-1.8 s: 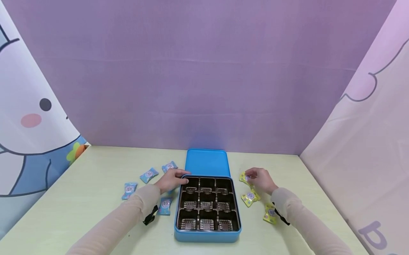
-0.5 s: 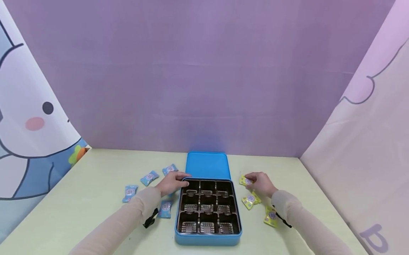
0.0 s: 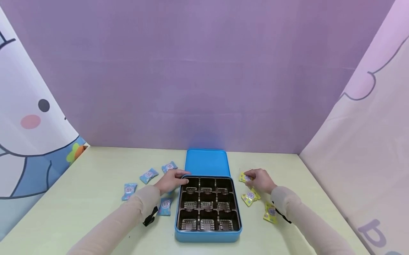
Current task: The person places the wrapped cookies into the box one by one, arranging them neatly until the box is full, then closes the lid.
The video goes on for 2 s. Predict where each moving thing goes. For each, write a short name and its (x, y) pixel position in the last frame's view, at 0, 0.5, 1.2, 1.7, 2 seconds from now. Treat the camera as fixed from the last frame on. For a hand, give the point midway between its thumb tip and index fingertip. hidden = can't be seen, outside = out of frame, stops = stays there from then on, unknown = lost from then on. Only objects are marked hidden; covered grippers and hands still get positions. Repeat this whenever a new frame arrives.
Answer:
yellow wrapped cookie: (246, 178) (245, 178) (248, 170) (247, 170) (245, 169)
right hand: (244, 179) (243, 178) (246, 171) (244, 171) (241, 169)

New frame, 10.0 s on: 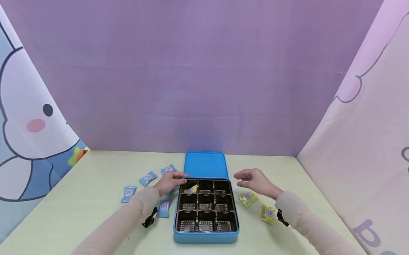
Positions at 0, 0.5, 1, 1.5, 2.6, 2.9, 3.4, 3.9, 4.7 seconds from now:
yellow wrapped cookie: (249, 198) (249, 198) (247, 199) (247, 199) (248, 198) (247, 198) (248, 196) (247, 195) (245, 187)
right hand: (234, 180) (243, 193) (244, 197) (244, 197) (244, 197) (244, 198) (244, 197) (244, 196) (243, 188)

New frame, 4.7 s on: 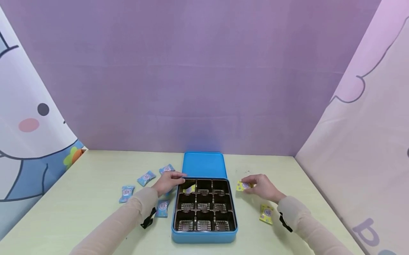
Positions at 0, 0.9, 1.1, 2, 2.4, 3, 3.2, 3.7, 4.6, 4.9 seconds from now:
yellow wrapped cookie: (243, 186) (240, 180) (240, 179) (226, 177) (221, 178) (213, 180) (210, 181) (207, 184) (204, 188) (204, 188)
right hand: (241, 187) (236, 181) (235, 179) (222, 179) (217, 179) (209, 181) (207, 182) (204, 185) stops

